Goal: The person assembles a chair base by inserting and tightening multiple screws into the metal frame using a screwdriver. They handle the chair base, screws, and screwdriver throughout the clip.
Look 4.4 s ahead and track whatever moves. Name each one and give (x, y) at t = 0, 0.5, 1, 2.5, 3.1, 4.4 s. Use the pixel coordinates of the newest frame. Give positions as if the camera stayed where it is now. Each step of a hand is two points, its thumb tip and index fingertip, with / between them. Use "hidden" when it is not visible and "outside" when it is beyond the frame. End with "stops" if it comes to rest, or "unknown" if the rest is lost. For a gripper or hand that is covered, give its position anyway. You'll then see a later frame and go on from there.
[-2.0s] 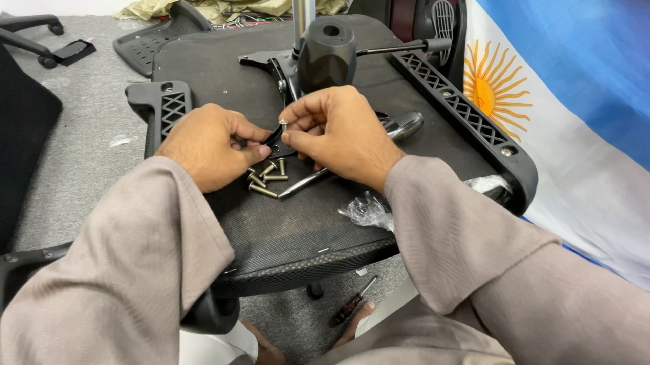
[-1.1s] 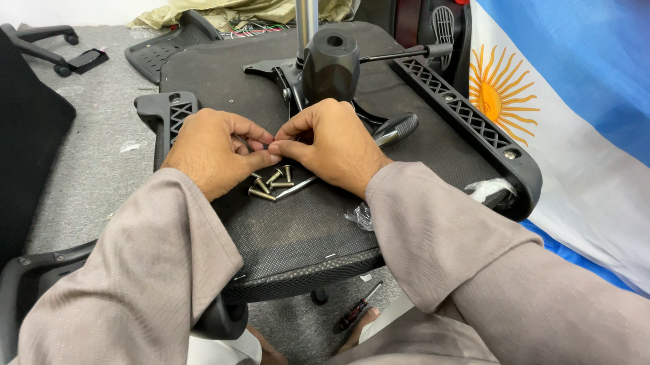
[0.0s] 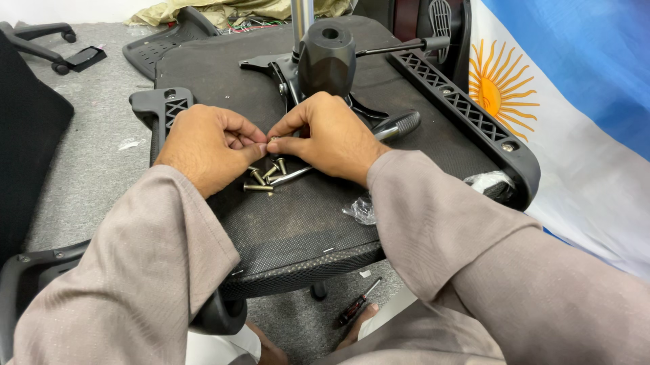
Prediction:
right hand: (270, 149)/(267, 137) (273, 150)/(284, 143) (271, 151)/(286, 146) (269, 145)/(268, 139) (269, 146)/(271, 129) (273, 150)/(291, 146)

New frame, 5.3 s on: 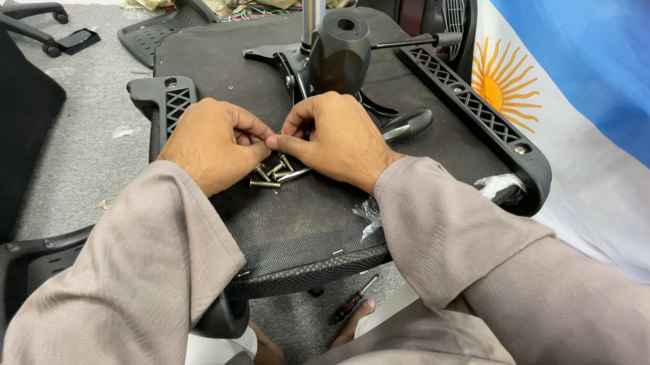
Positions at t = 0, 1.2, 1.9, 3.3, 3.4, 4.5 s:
right hand: (278, 146)/(294, 140) (284, 140)/(282, 119) (278, 138)/(286, 131) (278, 137)/(273, 128) (279, 145)/(284, 140) (286, 147)/(288, 134)

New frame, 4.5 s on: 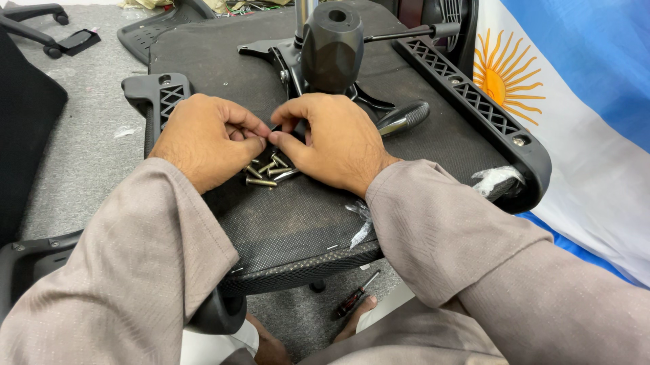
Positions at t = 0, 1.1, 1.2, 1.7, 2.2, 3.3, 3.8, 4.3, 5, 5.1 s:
right hand: (279, 143)/(281, 130) (272, 140)/(270, 129) (274, 144)/(281, 136) (269, 135)/(279, 131) (275, 147)/(286, 139) (275, 149)/(288, 141) (275, 141)/(279, 135) (275, 144)/(289, 137) (275, 141)/(291, 139) (276, 140)/(281, 135)

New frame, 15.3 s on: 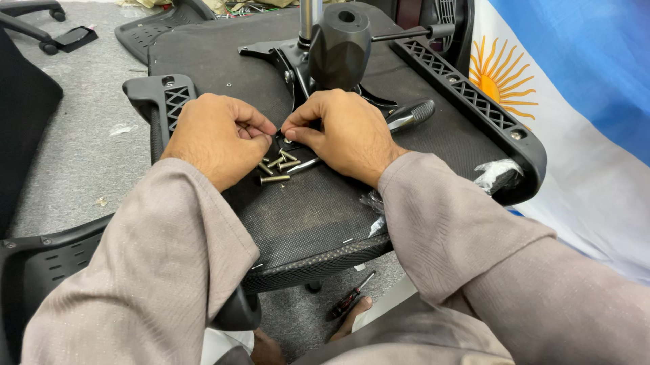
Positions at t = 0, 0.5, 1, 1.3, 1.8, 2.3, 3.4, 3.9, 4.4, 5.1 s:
black office chair seat with armrests and metal mechanism: (328, 135) (328, 135) (328, 135) (327, 131) (332, 132) (310, 129) (318, 125) (343, 138) (351, 143) (338, 137)
silver screw: (287, 139) (290, 142) (292, 144) (301, 143) (318, 141) stops
silver screw: (287, 155) (287, 155) (287, 155) (299, 165) (328, 141) (336, 142) (397, 148) (367, 153) (383, 172) (429, 148)
left hand: (264, 141)/(270, 131) (263, 143)/(269, 133) (262, 136)/(267, 126) (271, 125)/(272, 114) (269, 138)/(270, 126) (275, 150)/(278, 141) (337, 169)/(304, 156) (398, 209)/(369, 188) (364, 203)/(333, 197) (426, 214)/(369, 194)
right hand: (288, 135)/(290, 130) (284, 138)/(292, 136) (291, 140)/(289, 133) (308, 175)/(301, 158) (333, 147)/(330, 149) (344, 150)/(339, 143) (405, 152)/(397, 142) (376, 159)/(371, 154) (384, 178)/(387, 171) (430, 156)/(426, 149)

